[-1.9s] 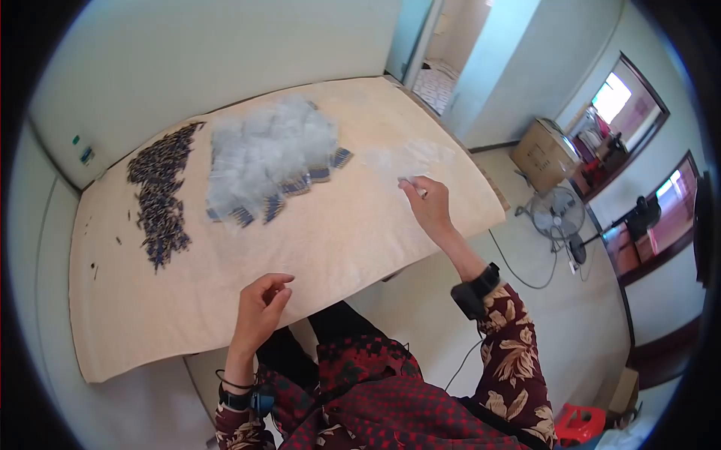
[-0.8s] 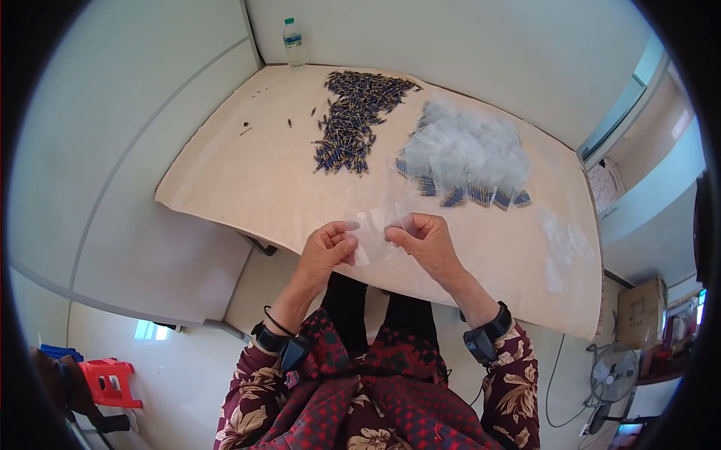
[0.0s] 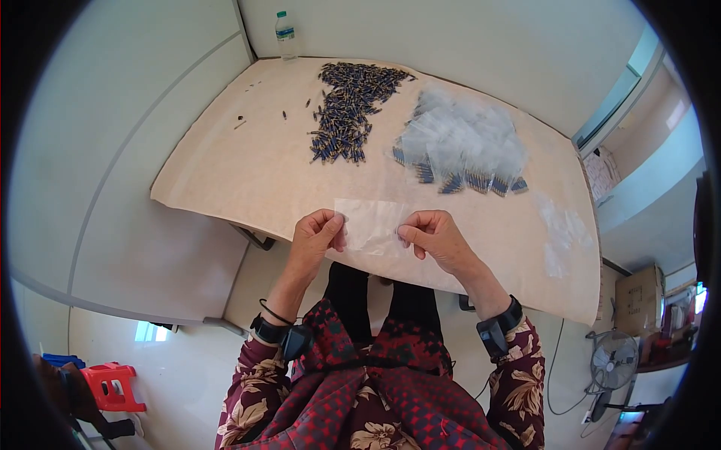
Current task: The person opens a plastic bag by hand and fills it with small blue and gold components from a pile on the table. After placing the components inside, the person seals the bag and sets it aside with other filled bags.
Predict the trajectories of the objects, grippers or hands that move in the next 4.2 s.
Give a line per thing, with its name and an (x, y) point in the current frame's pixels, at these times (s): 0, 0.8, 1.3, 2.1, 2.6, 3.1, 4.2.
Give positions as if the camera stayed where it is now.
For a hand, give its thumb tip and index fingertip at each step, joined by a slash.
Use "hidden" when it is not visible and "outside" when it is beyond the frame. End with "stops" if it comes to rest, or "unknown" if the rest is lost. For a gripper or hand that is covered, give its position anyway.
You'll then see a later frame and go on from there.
clear plastic bag: (371, 226) (383, 224) (379, 227) (376, 210) (390, 239) (385, 240) (371, 235)
left hand: (340, 215)/(344, 224) (393, 240)/(380, 230) (378, 231)/(371, 231) (387, 232)/(380, 234) (384, 238)/(382, 238) (377, 231)/(380, 217) (341, 209)/(362, 204)
right hand: (399, 230)/(401, 238) (388, 227)/(394, 238) (389, 236)/(398, 248) (404, 255)/(394, 234) (400, 248)/(390, 222) (392, 242)/(390, 220) (379, 273)/(373, 254)

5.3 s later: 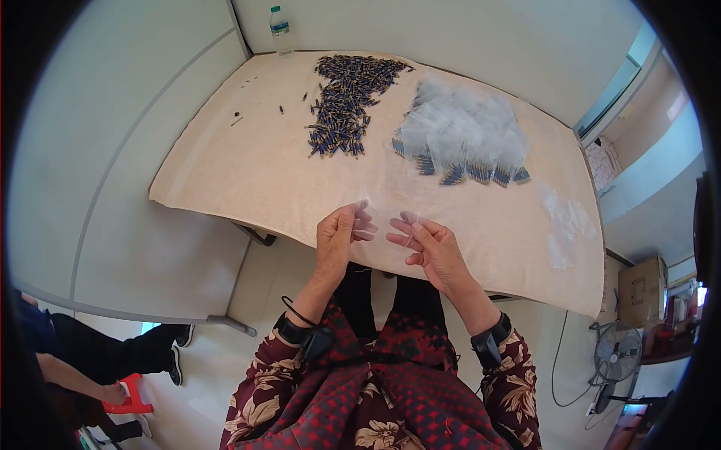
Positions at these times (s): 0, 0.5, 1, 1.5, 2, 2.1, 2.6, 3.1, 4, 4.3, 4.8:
left hand: (350, 207)/(367, 203) (349, 210)/(371, 208) (339, 212)/(360, 210) (351, 214)/(344, 199) (383, 253)/(385, 204) (382, 252)/(385, 203) (387, 249)/(383, 201) (384, 251)/(375, 199) (340, 199)/(341, 188) (345, 195)/(345, 186) (354, 188)/(353, 178)
right hand: (416, 223)/(401, 217) (422, 224)/(403, 208) (421, 229)/(407, 221) (415, 228)/(405, 221) (418, 225)/(409, 219) (419, 224)/(410, 218) (411, 283)/(410, 258) (388, 181)/(386, 174) (360, 180)/(360, 174) (368, 185)/(367, 177) (374, 169)/(371, 172)

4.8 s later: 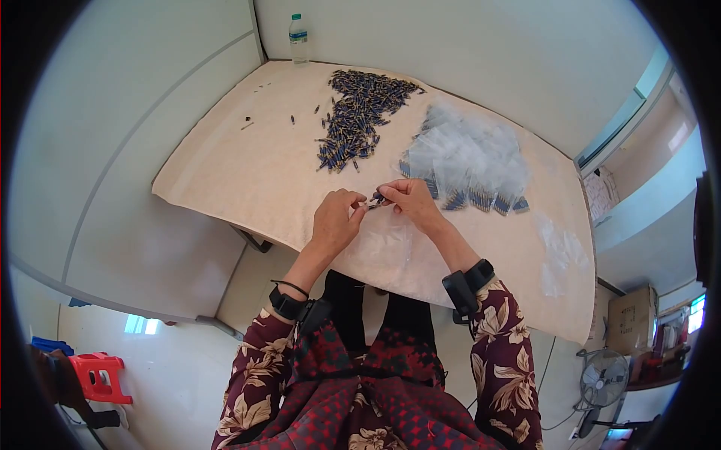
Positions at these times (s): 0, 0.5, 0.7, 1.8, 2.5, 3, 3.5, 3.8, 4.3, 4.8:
pair of blue and gold components: (380, 197) (373, 196) (375, 199) (391, 218) (385, 222) (394, 232) (393, 237) (424, 232) (418, 248) (416, 248)
left hand: (360, 207)/(360, 196) (360, 202)/(358, 205) (360, 205)/(361, 209) (397, 224)/(396, 237) (389, 225)/(384, 226) (381, 229)/(382, 233) (380, 232)/(381, 235) (384, 239)/(383, 236) (370, 241)/(369, 238) (374, 247)/(370, 242)
right hand: (381, 190)/(378, 192) (383, 198)/(375, 191) (388, 201)/(380, 191) (400, 218)/(393, 205) (397, 227)/(390, 217) (398, 235)/(396, 219) (403, 239)/(399, 230) (432, 237)/(428, 235) (427, 249)/(425, 250) (423, 248)/(421, 248)

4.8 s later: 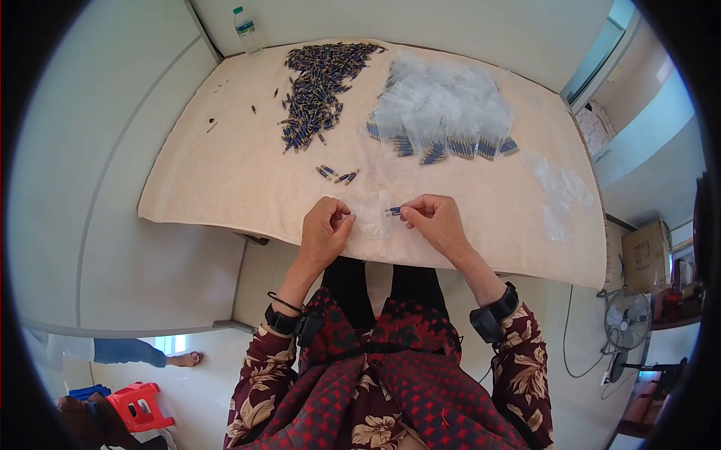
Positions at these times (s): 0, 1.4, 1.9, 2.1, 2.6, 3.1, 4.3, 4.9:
pair of blue and gold components: (395, 211) (374, 222) (371, 234) (369, 234) (374, 237) (371, 234) (367, 241) (371, 240)
pair of blue and gold components: (347, 178) (347, 178) (347, 178) (347, 178) (347, 178) (347, 178) (343, 179) (366, 177)
left hand: (350, 219)/(345, 214) (369, 216)/(366, 213) (370, 218)/(369, 216) (370, 226)/(369, 219) (370, 247)/(369, 234) (367, 249)/(372, 244) (353, 250)/(349, 238) (340, 215)/(338, 211)
right hand: (403, 210)/(401, 210) (389, 229)/(388, 223) (381, 239)/(381, 233) (384, 239)/(383, 232) (390, 238)/(391, 233) (385, 243)/(384, 237) (355, 183)/(346, 176) (362, 183)/(358, 176)

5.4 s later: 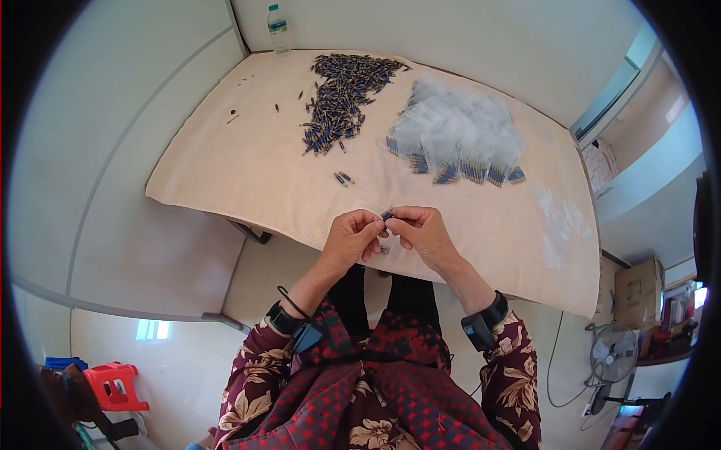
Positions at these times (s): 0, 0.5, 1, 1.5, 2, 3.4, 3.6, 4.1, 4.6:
pair of blue and gold components: (388, 216) (392, 225) (395, 248) (418, 255) (414, 247) (394, 239) (392, 242) (380, 242) (379, 242)
left hand: (380, 222)/(383, 227) (384, 231)/(382, 236) (386, 246)/(382, 249) (392, 247)/(384, 236) (398, 251)/(389, 240) (386, 242)/(382, 242) (387, 241)/(382, 242) (369, 241)/(369, 238) (361, 249)/(365, 233)
right hand: (389, 223)/(384, 218) (398, 224)/(392, 218) (404, 249)/(400, 246) (428, 260)/(426, 261) (425, 247)/(424, 251) (405, 257)/(403, 248) (401, 259)/(399, 250) (399, 256)/(395, 249) (397, 254)/(393, 246)

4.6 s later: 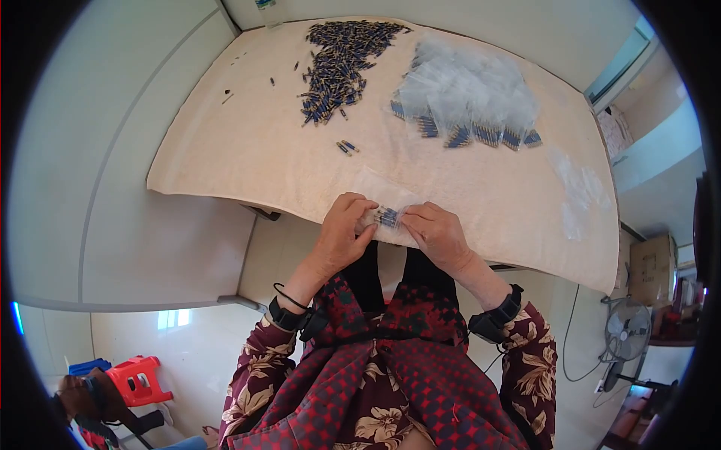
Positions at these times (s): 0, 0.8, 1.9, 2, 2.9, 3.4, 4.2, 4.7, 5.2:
clear plastic bag: (380, 204) (374, 207) (358, 196) (357, 196) (369, 198) stops
pair of blue and gold components: (347, 147) (347, 147) (344, 144) (344, 145) (391, 187) (395, 198) (398, 210) (402, 212) (404, 227)
left hand: (369, 222)/(372, 205) (379, 232)/(382, 208) (370, 221)/(373, 207) (371, 221)/(373, 207) (385, 204)/(384, 200) (388, 207)/(390, 213) (389, 214)/(392, 224) (387, 212)/(395, 226) (396, 232)/(394, 234)
right hand: (408, 226)/(403, 218) (404, 226)/(400, 220) (345, 149)/(350, 139) (342, 149)/(347, 140) (389, 192)/(389, 185) (400, 201)/(396, 186) (402, 211)/(396, 201) (409, 210)/(402, 202) (410, 229)/(408, 221)

